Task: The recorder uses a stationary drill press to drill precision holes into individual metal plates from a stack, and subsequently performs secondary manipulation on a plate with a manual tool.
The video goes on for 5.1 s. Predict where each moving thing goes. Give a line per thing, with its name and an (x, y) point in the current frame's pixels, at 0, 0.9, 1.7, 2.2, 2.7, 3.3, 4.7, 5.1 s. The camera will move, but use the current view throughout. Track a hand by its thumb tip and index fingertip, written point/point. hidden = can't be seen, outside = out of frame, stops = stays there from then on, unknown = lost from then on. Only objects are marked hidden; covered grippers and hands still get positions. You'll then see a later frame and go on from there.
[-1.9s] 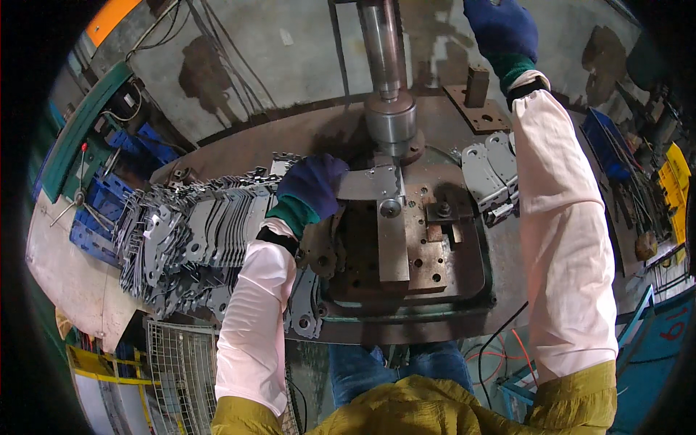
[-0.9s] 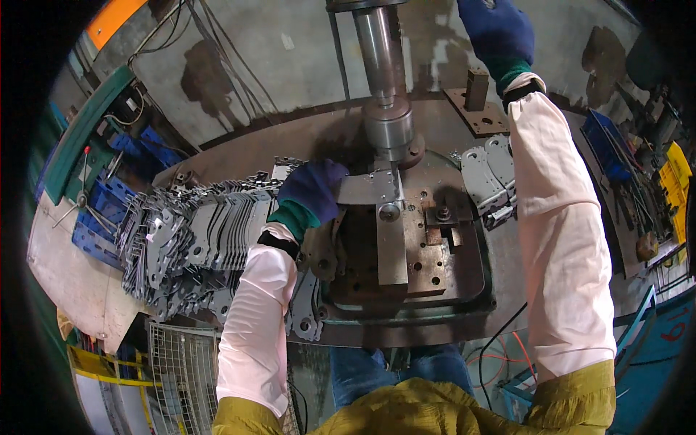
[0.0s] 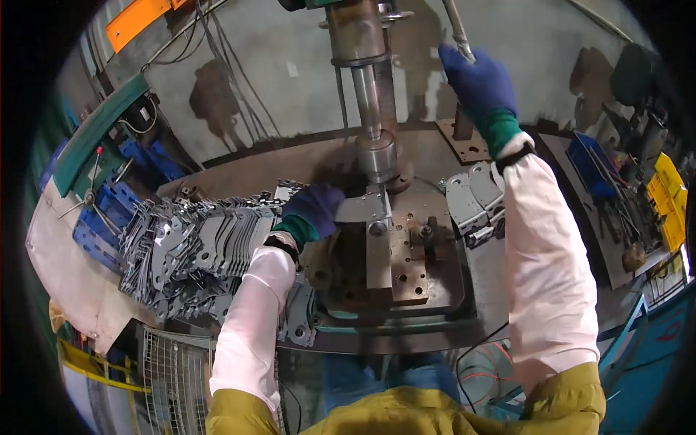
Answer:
curved grey metal plate: (355, 209) (266, 318) hidden hidden hidden hidden hidden hidden
curved grey metal plate: (462, 200) (462, 200) (462, 200) (462, 200) (459, 197) (454, 262) (347, 293) (337, 288)
drill press feed lever with wrapped grip: (468, 59) (477, 61) (480, 80) (475, 85) stops
left hand: (336, 219)/(336, 206) (275, 346)/(273, 329) (310, 357)/(318, 347) (307, 367)/(304, 360) (313, 374)/(323, 366) (356, 362)/(362, 352) (362, 357)/(362, 328) (336, 321)/(351, 306)
right hand: (446, 47)/(460, 66) (454, 64)/(455, 62) (469, 94)/(466, 91) (476, 211)/(486, 176) (459, 220)/(464, 198) (491, 290)/(480, 230) (449, 344)/(472, 298) (520, 426)/(522, 425)

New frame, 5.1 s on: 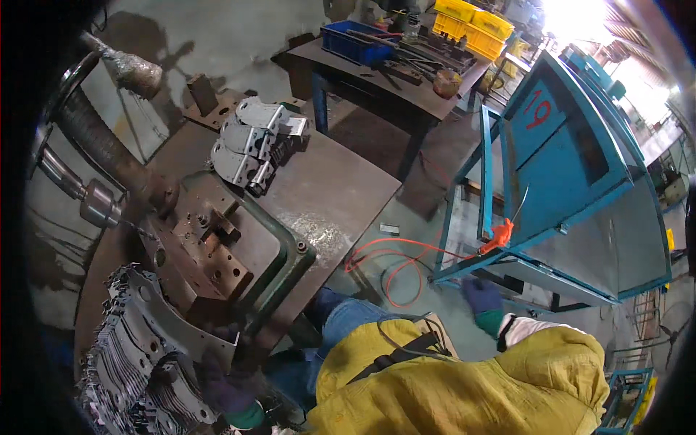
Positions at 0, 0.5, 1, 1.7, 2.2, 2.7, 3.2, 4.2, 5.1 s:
curved grey metal plate: (183, 332) (186, 349) (194, 369) (200, 377) (204, 385) (205, 377) (206, 382) (215, 377) (213, 399)
orange air blow gun with hose: (500, 236) (501, 232) (289, 340) (283, 241) (238, 321) (238, 308) (198, 305) (253, 148) (222, 138)
left hand: (208, 357)/(210, 333) (242, 371)/(214, 357) (237, 388)/(220, 369) (240, 398)/(224, 377) (251, 402)/(227, 384) (242, 397)/(225, 377) (243, 391)/(228, 382) (243, 394)/(232, 376) (246, 413)/(229, 405)
right hand: (463, 282)/(465, 279) (491, 223)/(501, 223) (370, 268)/(352, 244) (307, 241)/(307, 219) (285, 294)/(275, 269) (282, 299)/(261, 268) (238, 295)/(229, 267) (275, 164)/(288, 154) (229, 154)/(239, 149)

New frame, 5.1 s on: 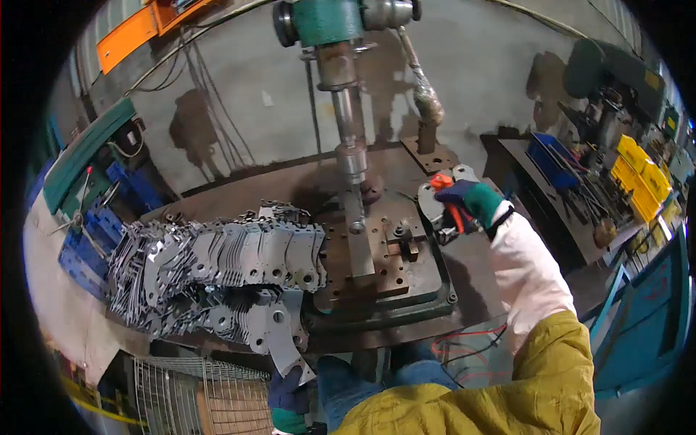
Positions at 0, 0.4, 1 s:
curved grey metal plate: (283, 344) (287, 329) (288, 330)
orange air blow gun with hose: (444, 187) (536, 259) (523, 351)
left hand: (295, 373)/(285, 358) (302, 364)/(292, 348) (299, 357)/(296, 341)
right hand: (438, 200)/(445, 202) (525, 277)/(532, 285) (520, 368)/(526, 368)

